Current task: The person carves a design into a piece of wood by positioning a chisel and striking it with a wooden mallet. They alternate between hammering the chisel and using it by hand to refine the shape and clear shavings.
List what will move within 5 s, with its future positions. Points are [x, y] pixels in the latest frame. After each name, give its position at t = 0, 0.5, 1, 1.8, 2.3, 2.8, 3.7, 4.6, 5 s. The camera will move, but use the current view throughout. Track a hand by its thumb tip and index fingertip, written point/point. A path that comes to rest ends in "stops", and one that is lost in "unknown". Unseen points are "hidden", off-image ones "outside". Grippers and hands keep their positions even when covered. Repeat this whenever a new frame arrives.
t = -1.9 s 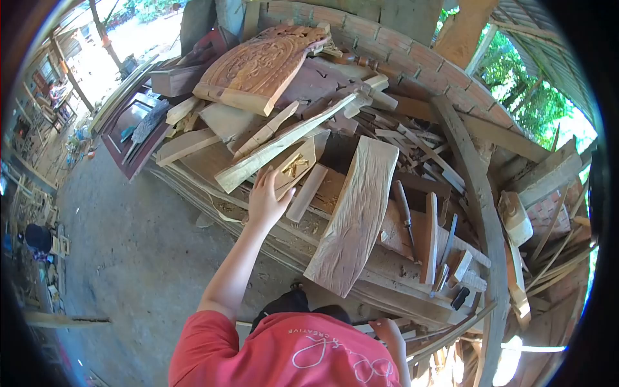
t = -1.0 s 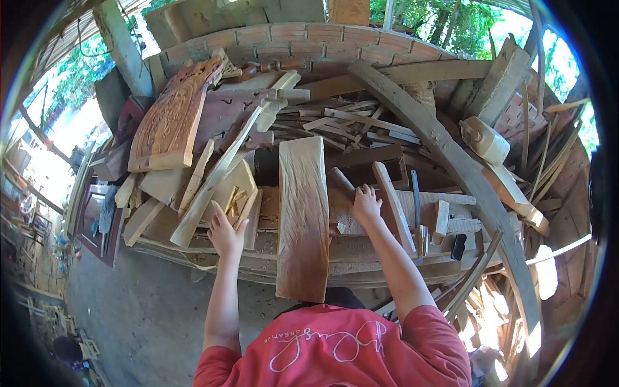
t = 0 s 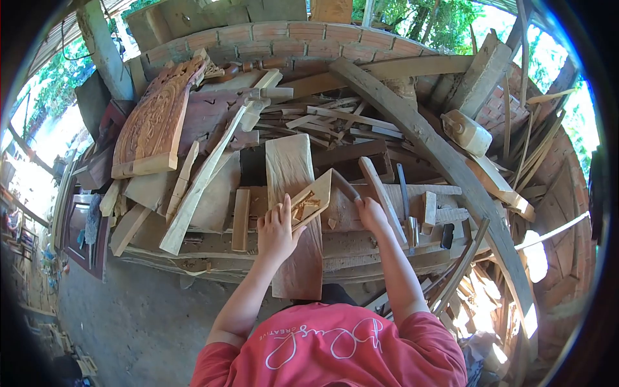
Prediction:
chisel with round wooden handle: [354, 196] [377, 162] [330, 163] [329, 166] [318, 168] [307, 171] [312, 145] [333, 155] [336, 160]
rectangular wooden mallet stick: [383, 200] [383, 200] [383, 200] [383, 200] [383, 200] [383, 200] [381, 199] [376, 216] [400, 168]
right hand: [356, 199]/[362, 207] [367, 166]/[363, 164] [322, 171]/[319, 161] [317, 172]/[317, 167] [306, 176]/[309, 175] [295, 183]/[310, 185] [381, 230]/[394, 214] [370, 237]/[382, 228] [401, 204]/[408, 192]

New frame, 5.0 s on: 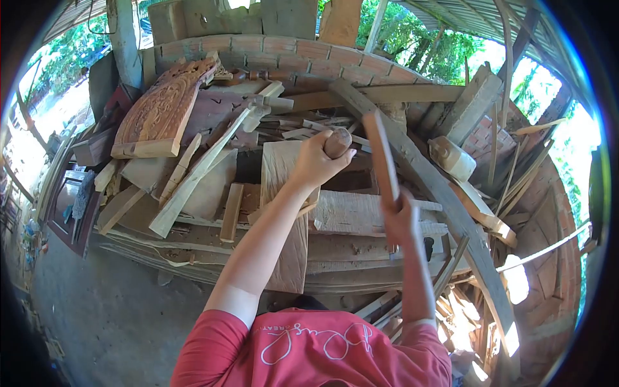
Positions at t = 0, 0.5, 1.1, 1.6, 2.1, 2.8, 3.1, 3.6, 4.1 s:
chisel with round wooden handle: [332, 150] [323, 147] [322, 147] [320, 146] stops
rectangular wooden mallet stick: [385, 174] [365, 125] [425, 98] [350, 136] [409, 93] [343, 127] [353, 116] [362, 124] [359, 188]
left hand: [352, 153]/[338, 149] [337, 150]/[331, 145] [339, 150]/[329, 149] [336, 145]/[328, 143] [335, 148]/[328, 146] stops
right hand: [384, 203]/[391, 194] [391, 168]/[403, 139] [396, 130]/[389, 103] [373, 166]/[383, 146] [410, 120]/[411, 107] [378, 155]/[380, 120] [378, 141]/[378, 110] [380, 151]/[385, 125] [364, 204]/[371, 198]

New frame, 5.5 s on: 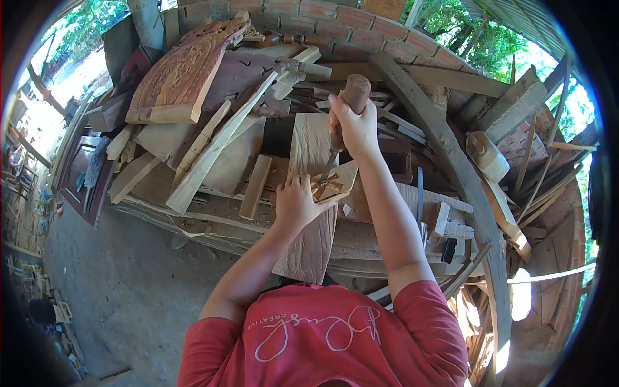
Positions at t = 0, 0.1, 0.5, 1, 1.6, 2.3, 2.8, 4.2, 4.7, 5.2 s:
small carved wood piece with pointed end: [324, 188] [324, 187] [324, 189] [325, 189] [325, 190] [322, 191] [324, 190] [326, 193] [357, 226] [357, 226]
chisel with round wooden handle: [339, 134] [337, 130] [333, 124] [330, 119] [321, 119] [312, 119] [362, 129] [348, 147] [351, 134] [353, 123]
left hand: [333, 206]/[305, 179] [332, 205]/[305, 178] [330, 207]/[306, 181] [331, 206]/[307, 180] [330, 206]/[307, 182] [331, 206]/[307, 183] [330, 206]/[307, 178] [334, 208]/[309, 178] [383, 150]/[350, 89] [384, 115]/[368, 117]
right hand: [331, 97]/[337, 102] [327, 92]/[332, 97] [322, 83]/[326, 91] [317, 80]/[324, 89] [304, 81]/[310, 86] [287, 89]/[298, 98] [362, 84]/[365, 89] [336, 119]/[344, 122] [330, 134]/[336, 127] [380, 178]/[397, 160]

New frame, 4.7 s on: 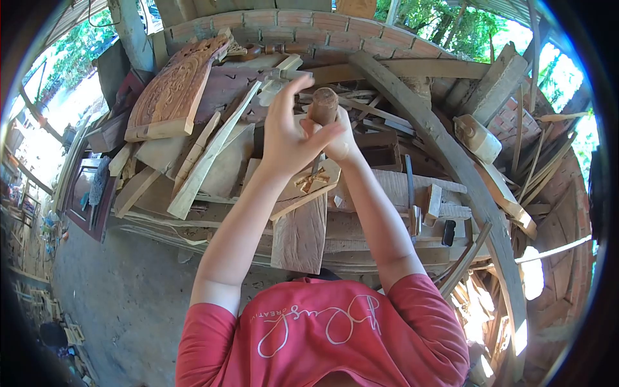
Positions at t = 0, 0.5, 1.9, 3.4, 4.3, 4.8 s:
chisel with round wooden handle: [321, 121] [319, 110] [349, 122] [347, 120] [349, 122] [323, 131]
rectangular wooden mallet stick: hidden [369, 175] [445, 52] [402, 102] [384, 181] hidden
left hand: [341, 124]/[308, 79] [346, 98]/[332, 103] [366, 121]/[356, 111] [365, 118]/[354, 108] [369, 119]/[356, 113] [324, 187]/[304, 162]
right hand: [302, 123]/[308, 117] [362, 165]/[378, 146] [422, 97]/[426, 72] [409, 139]/[417, 128] [377, 137]/[388, 110] [313, 82]/[314, 91]

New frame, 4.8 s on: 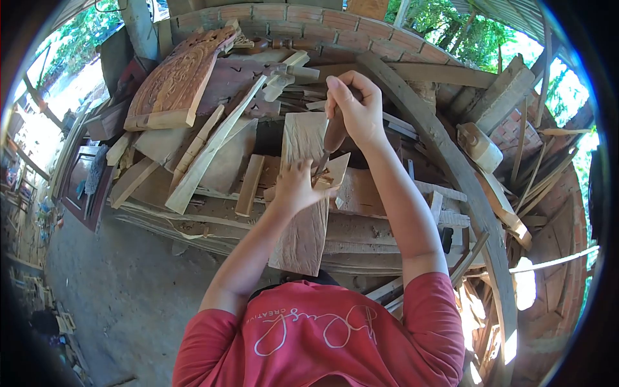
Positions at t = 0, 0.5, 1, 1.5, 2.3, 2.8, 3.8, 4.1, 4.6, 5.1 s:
chisel with round wooden handle: [335, 134] [316, 114] [310, 110] [308, 111] [303, 113] [305, 114] [302, 124] [317, 129] [329, 146] [341, 139]
left hand: [328, 189]/[308, 162] [327, 196]/[302, 168] [326, 195]/[304, 172] [325, 194]/[305, 173] [325, 195]/[305, 173] [325, 197]/[306, 174] stops
right hand: [328, 82]/[328, 91] [292, 58]/[300, 64] [285, 59]/[292, 65] [281, 62]/[290, 68] [273, 71]/[282, 74] [277, 74]/[283, 75] [277, 85]/[279, 78] [320, 93]/[316, 91] [343, 126]/[341, 119] [361, 118]/[357, 112]

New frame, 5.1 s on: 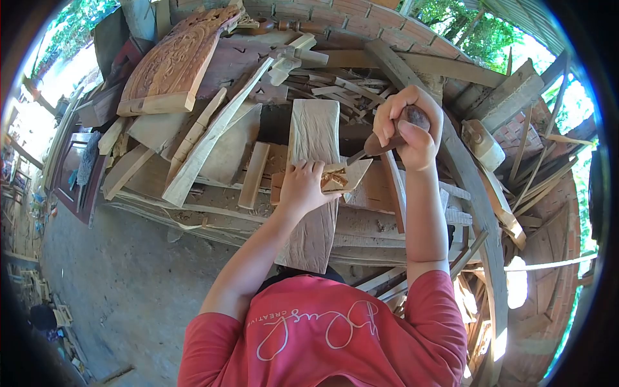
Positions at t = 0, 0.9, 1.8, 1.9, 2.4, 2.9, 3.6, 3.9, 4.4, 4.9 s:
chisel with round wooden handle: [377, 143] [381, 137] [380, 133] [387, 138] [378, 148] [354, 127] [345, 131] [374, 142] [378, 151] [394, 141]
right hand: [404, 123]/[395, 114] [422, 102]/[408, 98] [402, 91]/[388, 105] [406, 94]/[399, 106] [405, 137]/[395, 132] [350, 93]/[351, 102] [330, 94]/[333, 99] [380, 110]/[380, 113] [367, 129]/[372, 129] [421, 117]/[408, 95]

